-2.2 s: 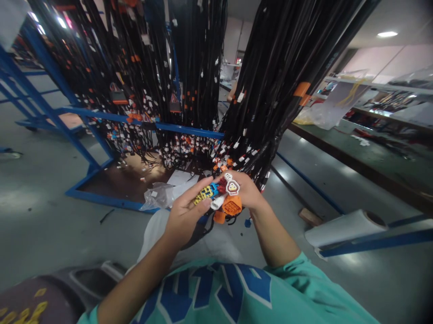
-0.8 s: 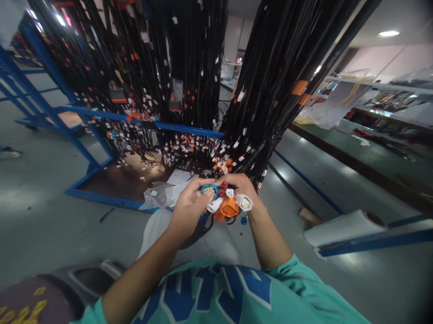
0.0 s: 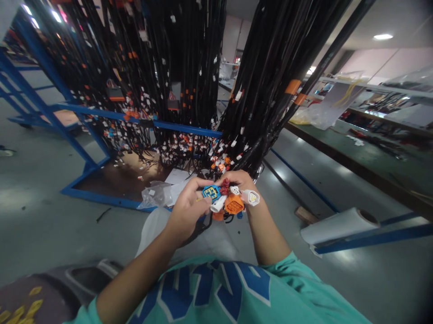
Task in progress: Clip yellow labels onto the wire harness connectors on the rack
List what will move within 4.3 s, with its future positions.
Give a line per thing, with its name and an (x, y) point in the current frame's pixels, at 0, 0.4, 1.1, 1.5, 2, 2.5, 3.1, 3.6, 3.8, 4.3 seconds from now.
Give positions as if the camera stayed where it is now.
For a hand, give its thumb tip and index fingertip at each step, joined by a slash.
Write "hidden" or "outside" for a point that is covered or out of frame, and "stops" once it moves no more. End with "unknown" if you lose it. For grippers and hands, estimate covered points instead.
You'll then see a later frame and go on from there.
wire harness bunch with blue, orange and white connectors: (227, 197) (225, 200) (223, 202) (224, 203) (224, 199) (216, 174) stops
yellow plastic clip: (211, 192) (209, 194) (208, 197) (210, 198) (209, 195) (203, 170) (200, 173) hidden hidden hidden
yellow plastic clip: hidden hidden hidden hidden hidden (195, 200) (202, 195) (213, 186) stops
left hand: (214, 198)/(211, 187) (215, 200)/(207, 192) (211, 196)/(203, 194) (212, 197)/(205, 194) (211, 195)/(204, 190) (202, 204)/(197, 193) (208, 203)/(202, 191) (211, 188)/(210, 182) (211, 187)/(214, 180) (209, 187)/(213, 178)
right hand: (218, 200)/(218, 192) (215, 201)/(216, 194) (213, 204)/(213, 198) (217, 202)/(211, 196) (212, 198)/(211, 191) (213, 176)/(210, 174) (209, 177)/(208, 175) stops

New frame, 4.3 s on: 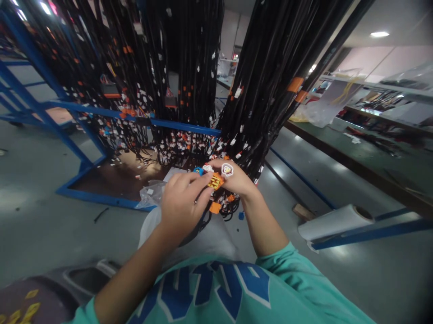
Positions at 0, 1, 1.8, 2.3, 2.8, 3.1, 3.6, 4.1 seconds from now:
wire harness bunch with blue, orange and white connectors: (214, 176) (215, 180) (210, 179) (210, 182) stops
yellow plastic clip: (214, 183) hidden (212, 184) (212, 187) (212, 190) (211, 191) (208, 190) (213, 190)
left hand: (209, 187)/(213, 177) (210, 189)/(212, 189) (218, 184)/(209, 178) (217, 187)/(210, 184) (218, 189)/(211, 186) (216, 189)/(208, 188) (213, 196)/(206, 189) (217, 197)/(208, 191)
right hand: (210, 180)/(205, 175) (209, 185)/(207, 182) (208, 181)/(206, 176) (205, 183)/(206, 179) (206, 184)/(207, 181) (205, 186)/(208, 183) stops

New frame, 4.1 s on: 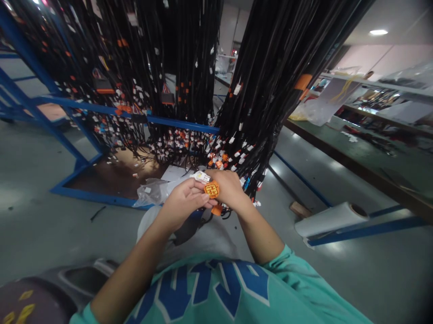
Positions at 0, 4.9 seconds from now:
left hand: (215, 197)/(206, 190) outside

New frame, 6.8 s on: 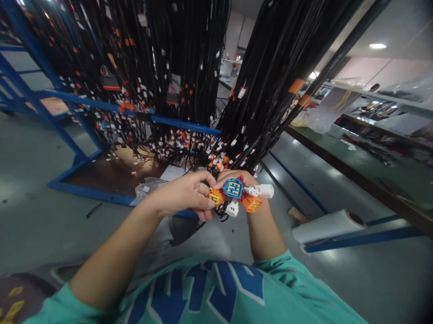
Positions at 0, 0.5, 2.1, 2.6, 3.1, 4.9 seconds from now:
wire harness bunch with blue, orange and white connectors: (237, 195) (238, 195) (240, 191) (241, 192) (242, 192) (222, 175)
yellow plastic clip: (233, 188) (233, 188) hidden (237, 184) hidden (217, 164)
yellow plastic clip: (254, 205) (255, 205) hidden (259, 200) hidden (230, 185)
small yellow plastic clip: (214, 197) (216, 198) (219, 194) (220, 197) (222, 199) (205, 174)
left hand: (218, 207)/(214, 189) (221, 208)/(214, 192) (225, 196)/(211, 191) (224, 200)/(215, 192) (223, 201)/(213, 192) (199, 181)/(198, 176)

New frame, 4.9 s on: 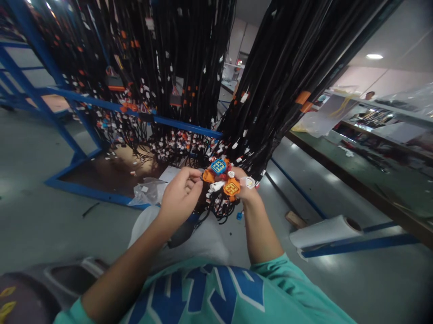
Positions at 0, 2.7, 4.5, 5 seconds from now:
wire harness bunch with blue, orange and white connectors: (224, 178) (191, 195) hidden hidden
left hand: (201, 184)/(200, 178) (207, 197)/(206, 191) outside outside
right hand: (214, 181)/(213, 181) (230, 189)/(233, 179) unknown

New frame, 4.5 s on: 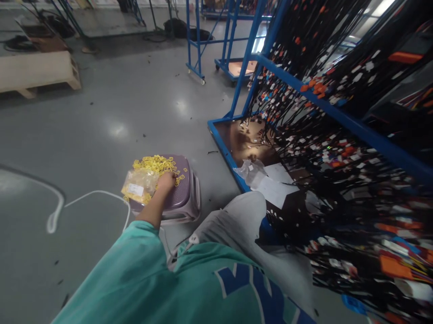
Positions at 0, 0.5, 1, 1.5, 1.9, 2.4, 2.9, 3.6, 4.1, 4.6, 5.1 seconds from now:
left hand: (179, 178)/(176, 177) (181, 177)/(177, 178) (179, 168)/(177, 170) (358, 218)/(337, 209) unknown

